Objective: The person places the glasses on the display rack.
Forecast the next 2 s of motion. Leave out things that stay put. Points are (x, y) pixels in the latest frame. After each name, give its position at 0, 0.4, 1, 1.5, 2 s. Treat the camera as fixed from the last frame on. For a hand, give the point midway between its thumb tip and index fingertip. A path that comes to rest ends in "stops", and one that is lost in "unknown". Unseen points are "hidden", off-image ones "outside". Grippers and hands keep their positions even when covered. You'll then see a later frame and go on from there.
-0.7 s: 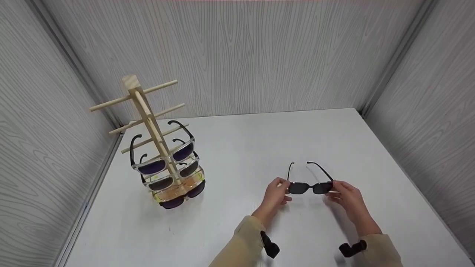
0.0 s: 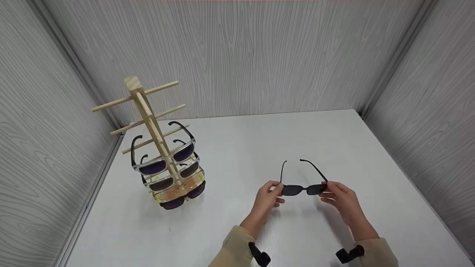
black sunglasses: (304, 189) (298, 188) (289, 185) (279, 182) (268, 176)
left hand: (280, 181) (274, 181) (264, 178) (252, 177) (240, 173)
right hand: (321, 180) (316, 178) (306, 174) (296, 170) (286, 164)

